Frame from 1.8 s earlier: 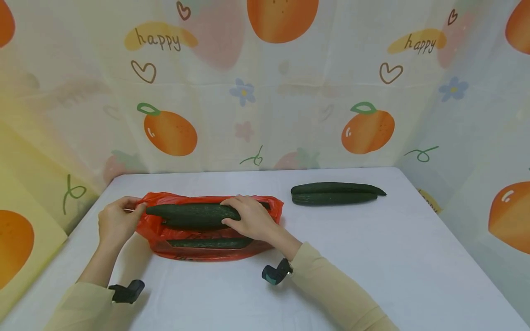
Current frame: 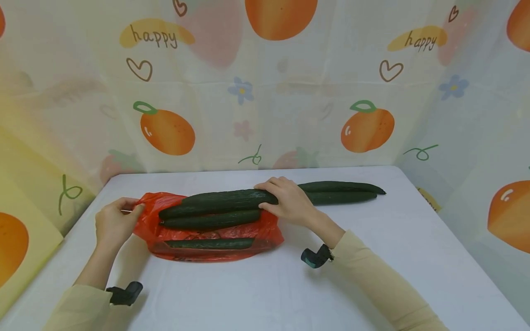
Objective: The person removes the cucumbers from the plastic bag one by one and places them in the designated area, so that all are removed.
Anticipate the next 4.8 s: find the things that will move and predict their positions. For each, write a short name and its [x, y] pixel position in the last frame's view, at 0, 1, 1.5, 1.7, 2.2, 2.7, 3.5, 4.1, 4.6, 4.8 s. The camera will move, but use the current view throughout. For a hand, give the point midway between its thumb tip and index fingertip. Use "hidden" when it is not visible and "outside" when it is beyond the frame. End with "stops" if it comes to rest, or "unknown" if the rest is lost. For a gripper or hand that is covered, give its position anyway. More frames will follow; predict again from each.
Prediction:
dark green cucumber: [242, 200] [297, 191] [315, 187] [323, 187] [338, 191] [344, 202] [345, 208] stops
right hand: [253, 197] [305, 195] [328, 192] [336, 191] [348, 196] [346, 203] stops

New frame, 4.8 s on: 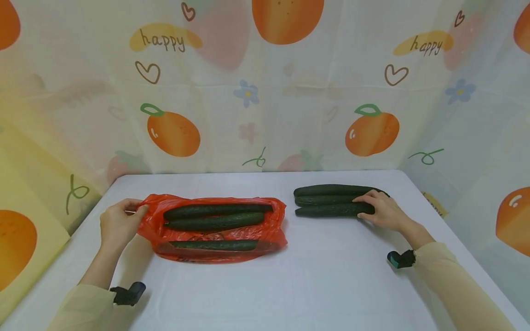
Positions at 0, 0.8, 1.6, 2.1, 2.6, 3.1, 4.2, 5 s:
right hand: [351, 208] [346, 199] [319, 193] [294, 193] [262, 196] [235, 202] [210, 211] [211, 219]

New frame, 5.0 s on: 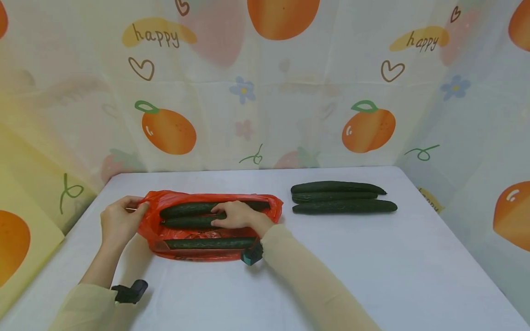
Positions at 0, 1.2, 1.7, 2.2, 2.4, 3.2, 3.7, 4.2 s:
dark green cucumber with a stem stub: [208, 222] [209, 222] [208, 215] [207, 210] [206, 209] [224, 205] [248, 203] [273, 204]
right hand: [208, 217] [210, 220] [209, 214] [207, 211] [207, 209] [226, 204] [249, 202] [273, 204]

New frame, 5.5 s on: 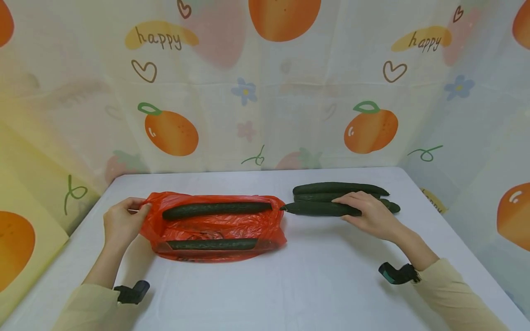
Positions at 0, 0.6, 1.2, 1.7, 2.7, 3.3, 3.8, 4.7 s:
dark green cucumber with a stem stub: [335, 210] [348, 215] [349, 218] stops
right hand: [333, 210] [345, 217] [346, 220] [344, 221] [343, 220] [342, 219] [334, 211] [298, 200]

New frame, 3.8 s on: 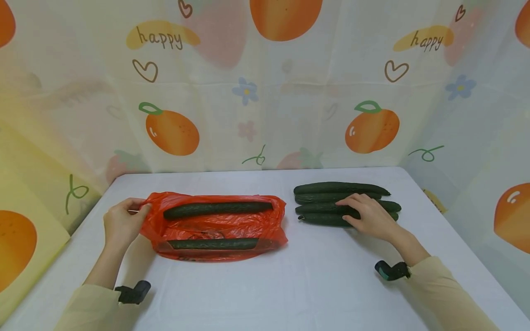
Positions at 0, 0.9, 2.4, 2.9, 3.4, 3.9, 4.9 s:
glossy dark green cucumber: [212, 244] [212, 244] [212, 244] [212, 244] [209, 245] [209, 243] [208, 220]
right hand: [335, 211] [299, 200] [218, 226] [208, 239] [207, 246] [207, 243] [207, 222]

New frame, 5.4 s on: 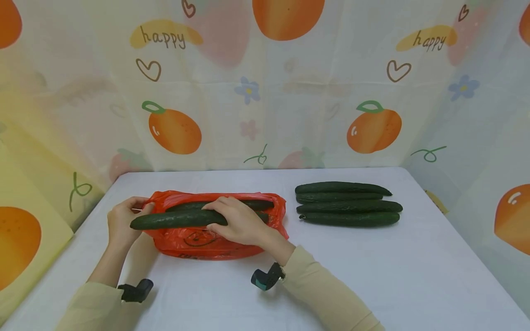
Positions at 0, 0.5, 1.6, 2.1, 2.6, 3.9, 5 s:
glossy dark green cucumber: [200, 217] [192, 214] [254, 203] [281, 203] [307, 201] [354, 218] [357, 228]
right hand: [202, 218] [197, 214] [250, 204] [279, 204] [302, 202] [349, 219] [350, 228]

